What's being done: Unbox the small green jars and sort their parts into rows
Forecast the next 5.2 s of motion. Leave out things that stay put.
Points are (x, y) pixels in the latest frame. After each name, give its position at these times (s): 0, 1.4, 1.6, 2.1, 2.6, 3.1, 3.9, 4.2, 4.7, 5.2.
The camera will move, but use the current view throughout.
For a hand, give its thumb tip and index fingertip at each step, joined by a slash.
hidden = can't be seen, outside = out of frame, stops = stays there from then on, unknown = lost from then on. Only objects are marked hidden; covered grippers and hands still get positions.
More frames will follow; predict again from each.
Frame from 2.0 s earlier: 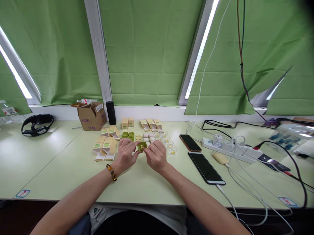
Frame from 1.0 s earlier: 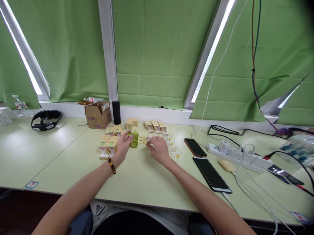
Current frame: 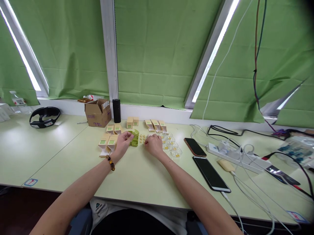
green square jar lid: (132, 136) hidden (136, 149) stops
right hand: (149, 144)/(146, 146) (145, 163)/(143, 164) stops

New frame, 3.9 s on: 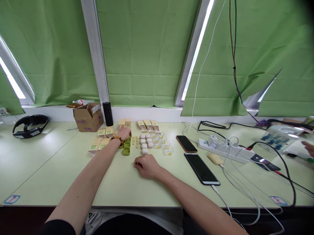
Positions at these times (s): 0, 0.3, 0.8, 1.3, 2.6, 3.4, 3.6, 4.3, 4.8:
small beige carton with green label: (128, 123) (128, 123) (128, 123) (128, 123) hidden (128, 123) (129, 122) (132, 143) (135, 152)
left hand: (129, 136)/(130, 137) (128, 134)/(130, 134) (120, 127)/(120, 124) (127, 128)/(126, 124) (129, 127)/(130, 123) (129, 131)/(131, 128) (129, 128)/(132, 125) (130, 140)/(131, 134) (131, 147)/(134, 138)
right hand: (137, 166)/(137, 167) (137, 166)/(137, 167) (136, 165)/(136, 167) (137, 165)/(136, 166) (136, 165)/(137, 167) (137, 164)/(137, 166) (138, 163)/(138, 165) (140, 152)/(141, 143) (137, 160)/(137, 144)

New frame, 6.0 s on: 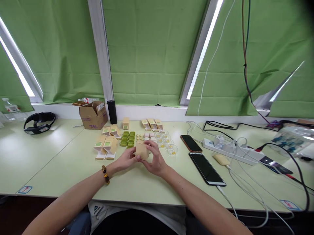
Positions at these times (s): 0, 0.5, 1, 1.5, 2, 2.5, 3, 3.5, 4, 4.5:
small beige carton with green label: (142, 151) (140, 149) (140, 148) (141, 148) (142, 149) (141, 147) (138, 144) (139, 144) (139, 146) (139, 147)
green-lidded white inner jar: hidden hidden hidden hidden hidden hidden (137, 144) (139, 146) (143, 147) (147, 149)
left hand: (141, 157)/(146, 151) (143, 153)/(142, 146) (136, 152)/(138, 143) (136, 153)/(142, 147) (138, 155)/(141, 145) (137, 153)/(141, 142) (135, 150)/(136, 136) (134, 150)/(138, 138) (135, 152)/(142, 141) (135, 153)/(146, 145)
right hand: (140, 158)/(145, 147) (139, 160)/(140, 153) (145, 153)/(147, 139) (145, 156)/(143, 140) unknown

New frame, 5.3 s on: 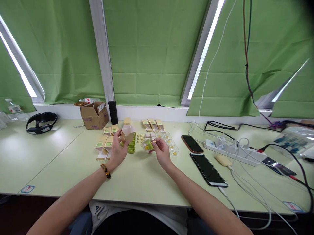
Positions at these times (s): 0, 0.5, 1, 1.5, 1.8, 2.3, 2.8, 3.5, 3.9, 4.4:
small beige carton with green label: (128, 136) (131, 136) (135, 139) (141, 147) (146, 141) (143, 142) (141, 144) (143, 143) stops
green-lidded white inner jar: (148, 146) (142, 156) stops
clear plastic outer jar base: (149, 148) (141, 160) (141, 161) stops
left hand: (128, 140)/(122, 130) (126, 137)/(129, 135) (129, 138)/(133, 137) (134, 143)/(139, 140) (136, 147)/(137, 138) (139, 151)/(139, 140) (138, 151)/(138, 141) (140, 152)/(140, 141) (138, 151)/(139, 142) (139, 151)/(142, 143)
right hand: (152, 141)/(153, 143) (144, 152)/(144, 154) (143, 151)/(142, 150) (145, 149)/(141, 144) (149, 144)/(145, 141) (146, 146)/(145, 143) (143, 148)/(144, 143) (146, 144)/(145, 142) (145, 146)/(143, 142) (147, 143)/(146, 140)

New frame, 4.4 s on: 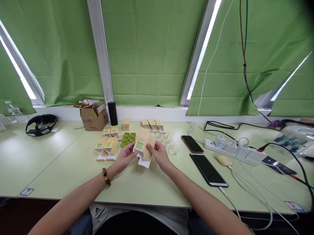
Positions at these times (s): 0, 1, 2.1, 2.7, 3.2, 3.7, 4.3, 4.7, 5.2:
small beige carton with green label: (143, 145) (141, 152) (139, 140) (138, 137) (134, 122) (137, 124) (139, 125) stops
left hand: (139, 152)/(141, 144) (130, 149)/(133, 149) (134, 146)/(128, 140) (133, 144)/(131, 142) (131, 123)/(132, 124) unknown
right hand: (147, 144)/(146, 141) (147, 151)/(147, 141) (147, 146)/(149, 142) (146, 146)/(145, 145) (150, 145)/(148, 144) (147, 148)/(144, 148) (146, 149)/(144, 149) (146, 149)/(143, 149) (151, 145)/(149, 144)

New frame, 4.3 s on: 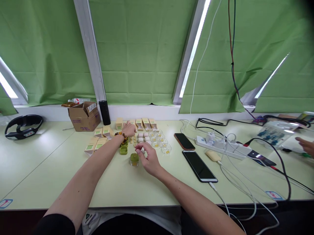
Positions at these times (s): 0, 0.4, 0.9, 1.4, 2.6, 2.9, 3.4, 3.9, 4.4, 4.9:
green-lidded white inner jar: (134, 158) (134, 158) (134, 158) (135, 158) (133, 145) (138, 144) (141, 143) (134, 146) (132, 147) (133, 153)
clear plastic outer jar base: (134, 163) (134, 163) (134, 163) (135, 163) (137, 144) (137, 148) (143, 146) (136, 149) (132, 150) (130, 154)
left hand: (136, 132)/(134, 132) (138, 130)/(137, 127) (133, 132)/(137, 131) (133, 166)/(138, 152) (126, 146)/(129, 144) (128, 148)/(127, 141) (127, 149)/(128, 143) (128, 148)/(130, 144) (133, 153)/(132, 143) (136, 158)/(134, 145)
right hand: (138, 149)/(135, 149) (138, 149)/(135, 149) (143, 145)/(141, 144) (144, 145)/(142, 143) (136, 151)/(138, 140) (141, 147)/(140, 138) (146, 143)/(140, 139) (134, 154)/(136, 143) (133, 157)/(136, 144) (137, 151)/(135, 152)

